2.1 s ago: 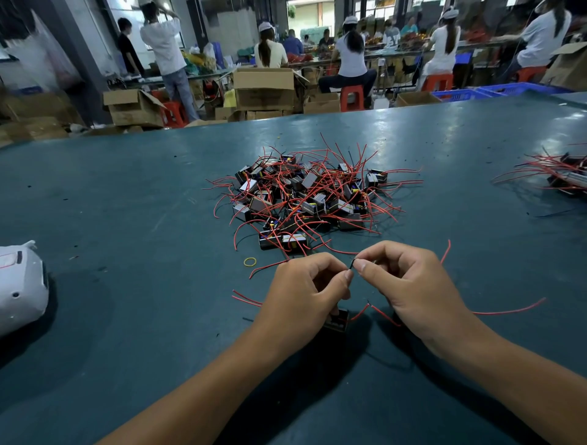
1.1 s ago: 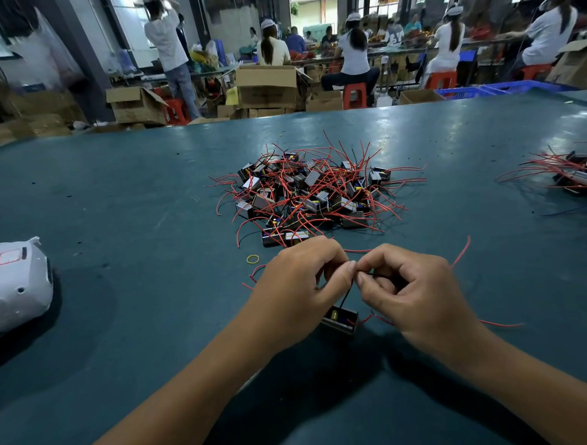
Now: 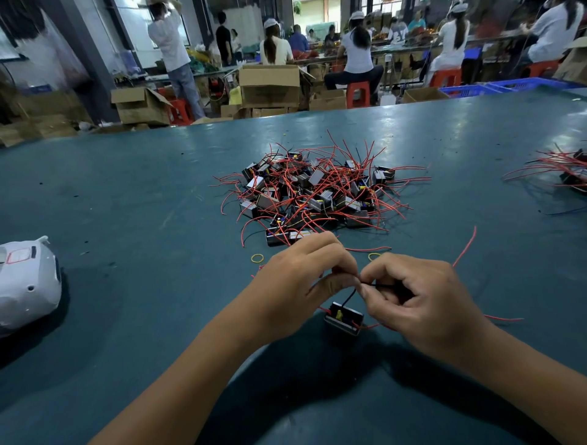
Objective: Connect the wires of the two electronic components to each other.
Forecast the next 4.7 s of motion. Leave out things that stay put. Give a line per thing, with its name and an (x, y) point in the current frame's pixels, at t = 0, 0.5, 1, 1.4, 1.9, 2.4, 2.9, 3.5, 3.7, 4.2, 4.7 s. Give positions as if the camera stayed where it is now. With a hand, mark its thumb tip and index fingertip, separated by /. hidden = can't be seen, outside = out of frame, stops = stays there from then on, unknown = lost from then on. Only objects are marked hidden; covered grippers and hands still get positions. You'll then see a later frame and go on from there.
black box component with red and black wires: (344, 318) (343, 318) (345, 319) (343, 318) (345, 318) (345, 320) (342, 320) (345, 320) (344, 321) (347, 314) (323, 302)
black box component with red and black wires: (400, 292) (395, 294) (402, 290) (397, 295) (400, 294) (401, 295) (397, 296) (394, 293) (390, 301) (402, 282) (411, 275)
left hand: (355, 270)/(349, 273) (352, 278)/(340, 293) (351, 280)/(350, 272) (352, 277)/(346, 278) (353, 278)/(347, 284) (360, 277)/(352, 294) (353, 271)/(342, 302) (356, 268)/(344, 292) (345, 283)/(336, 297) (359, 283)/(358, 286) (327, 264)/(328, 266)
right hand: (359, 290)/(364, 294) (358, 285)/(361, 291) (361, 286)/(366, 291) (356, 293)/(362, 296) (357, 291)/(364, 294) (359, 291)/(362, 291) (355, 291)/(359, 294) (354, 286)/(358, 290) (351, 292)/(352, 295) (361, 275)/(365, 280) (372, 255)/(369, 249)

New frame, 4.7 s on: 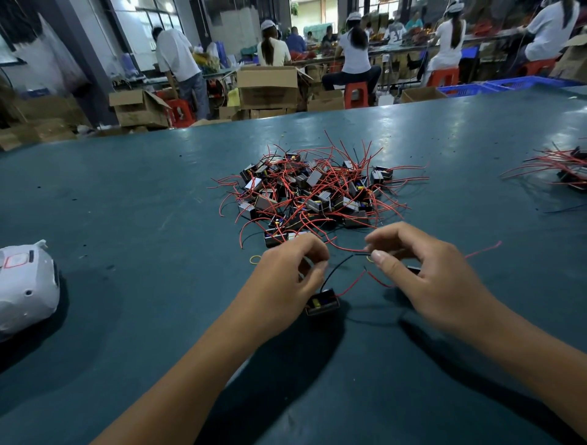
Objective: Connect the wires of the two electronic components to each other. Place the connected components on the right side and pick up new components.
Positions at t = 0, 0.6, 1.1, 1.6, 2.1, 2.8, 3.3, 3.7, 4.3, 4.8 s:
black box component with red and black wires: (322, 303) (323, 287) (315, 300) (348, 279) (356, 284) (470, 202) (498, 183) stops
black box component with red and black wires: (411, 274) (404, 276) (415, 283) (379, 282) (382, 285) (477, 212) (521, 179) stops
black box component with red and black wires: (298, 236) (298, 236) (298, 236) (298, 236) (298, 236) (298, 236) (298, 236) (298, 236) (298, 236) (307, 217)
left hand: (326, 264)/(327, 266) (348, 285)/(344, 288) (323, 311)/(307, 292) (361, 290)/(347, 280) (381, 299)/(348, 299) (344, 263)/(332, 287) (344, 268)/(334, 288) (346, 273)/(328, 292) (339, 272)/(324, 282) (334, 256)/(308, 274)
right hand: (372, 255)/(368, 249) (370, 277)/(383, 283) (401, 303)/(390, 275) (363, 269)/(364, 272) (360, 278)/(357, 278) (467, 188)/(490, 169) (395, 203)/(402, 208) (359, 196)/(362, 197) (325, 222)/(324, 219) (309, 213)/(320, 221)

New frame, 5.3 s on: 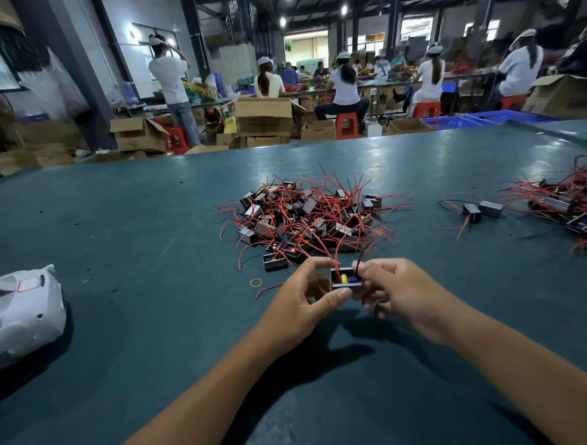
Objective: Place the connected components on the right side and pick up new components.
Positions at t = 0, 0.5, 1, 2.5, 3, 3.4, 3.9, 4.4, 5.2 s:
black box component with red and black wires: (346, 278) (330, 282) (341, 294) (313, 301) (324, 309) (326, 309) (327, 309) (329, 313) (318, 317)
left hand: (348, 290)/(342, 274) (335, 284)/(329, 279) (352, 299)/(333, 295) (331, 291)/(331, 293) (341, 293)/(334, 297) (343, 295)/(337, 299) (345, 299)/(337, 304) (346, 301)/(336, 306) (327, 290)/(316, 295)
right hand: (355, 264)/(351, 284) (349, 282)/(353, 279) (358, 287)/(361, 291) (363, 301)/(365, 305) (375, 273)/(379, 277) (358, 289)/(356, 284) (367, 292)/(372, 298) (369, 292)/(376, 296) (330, 256)/(335, 264)

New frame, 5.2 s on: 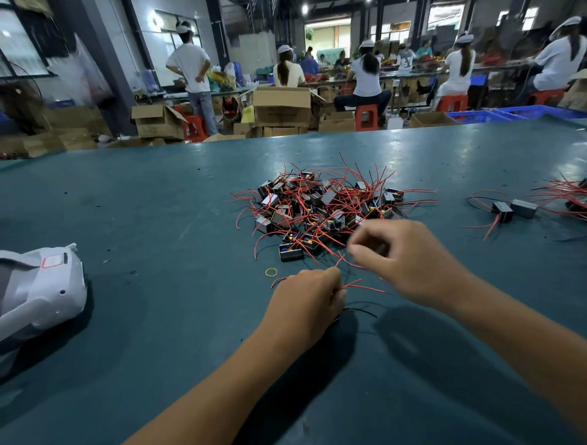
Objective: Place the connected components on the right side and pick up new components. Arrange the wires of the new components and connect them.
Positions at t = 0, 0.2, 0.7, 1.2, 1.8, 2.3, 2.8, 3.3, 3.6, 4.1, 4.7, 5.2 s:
black box component with red and black wires: (291, 251) (291, 251) (284, 252) (365, 188) (431, 246) (427, 251) (422, 257) (401, 259) (374, 276) (373, 290) (360, 282) (359, 288)
black box component with red and black wires: hidden hidden hidden (315, 270) (315, 270) (299, 266) (299, 262) (298, 257) stops
left hand: (344, 285)/(333, 289) (346, 288)/(336, 292) (345, 287)/(336, 289) (347, 287)/(337, 291) (310, 261)/(318, 253) (283, 264)/(293, 252) (303, 260)/(323, 254) (352, 275)/(355, 268) (374, 286)/(378, 255) (376, 296)/(372, 270) (363, 278)/(358, 269) (368, 283)/(356, 278)
right hand: (350, 250)/(356, 258) (273, 242)/(268, 241) (284, 246)/(277, 236) (368, 178)/(372, 180) (427, 228)/(432, 245) (421, 231)/(432, 252) (413, 236)/(421, 255) (404, 246)/(398, 264) (377, 282)/(374, 276) (385, 317)/(360, 281) (385, 290)/(369, 272) (382, 311)/(370, 303)

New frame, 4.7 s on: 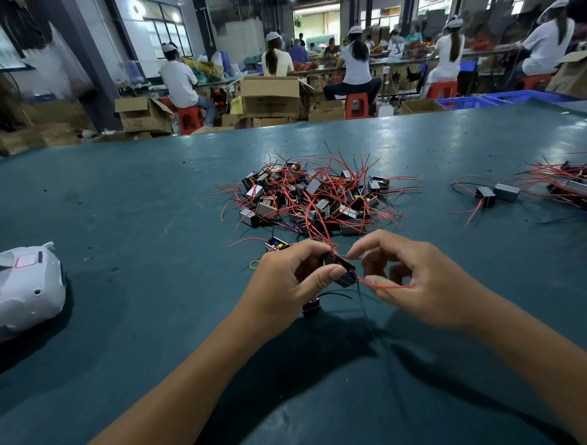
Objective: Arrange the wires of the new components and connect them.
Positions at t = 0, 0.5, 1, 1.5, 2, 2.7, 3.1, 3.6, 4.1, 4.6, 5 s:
black box component with red and black wires: (340, 270) (339, 277) (334, 261) (336, 279) (344, 290) (403, 286) (406, 302) stops
left hand: (343, 266)/(339, 257) (347, 271)/(338, 266) (334, 258)/(330, 252) (333, 265)/(338, 252) (341, 267)/(347, 273) (312, 315)/(311, 293) (328, 300)/(311, 282) (317, 292)/(316, 284) (317, 286)/(317, 288) (317, 288)/(319, 291) (310, 280)/(318, 284)
right hand: (366, 277)/(350, 259) (363, 298)/(351, 291) (384, 262)/(374, 263) (396, 277)/(353, 220) (349, 312)/(329, 255) (387, 303)/(408, 284) (389, 313)/(404, 288) (394, 254)/(410, 263) (386, 278)/(395, 280) (396, 280)/(396, 273) (383, 273)/(393, 284)

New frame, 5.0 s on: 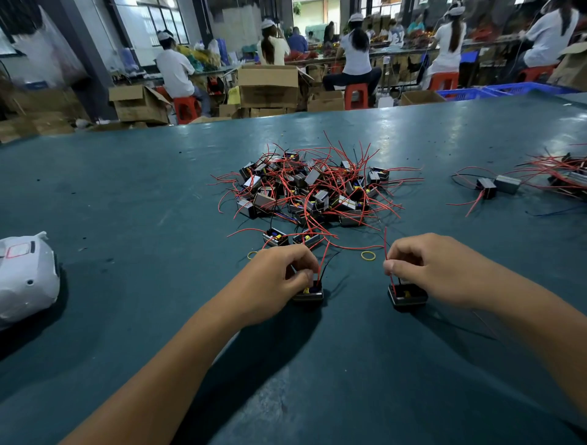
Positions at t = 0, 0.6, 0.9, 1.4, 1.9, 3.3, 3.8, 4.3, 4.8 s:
black box component with red and black wires: (308, 291) (308, 289) (309, 290) (310, 289) (310, 288) (330, 280) (331, 281) (320, 296) (307, 292)
black box component with red and black wires: (407, 295) (403, 298) (403, 296) (403, 291) (403, 291) (403, 291) (403, 291) (403, 291) (406, 282)
left hand: (309, 270)/(317, 274) (314, 272)/(312, 269) (309, 271)/(316, 272) (316, 274)/(313, 274) (315, 273)/(324, 272) (336, 288)/(334, 263) (339, 287)/(335, 265) (328, 308)/(329, 286) (322, 300)/(319, 278)
right hand: (382, 263)/(392, 275) (403, 284)/(381, 297) (395, 258)/(379, 265) (401, 237)/(390, 244) (398, 242)/(388, 248) (353, 253)/(357, 246) (366, 251)/(362, 251) (385, 245)/(398, 252) (389, 266)/(388, 261)

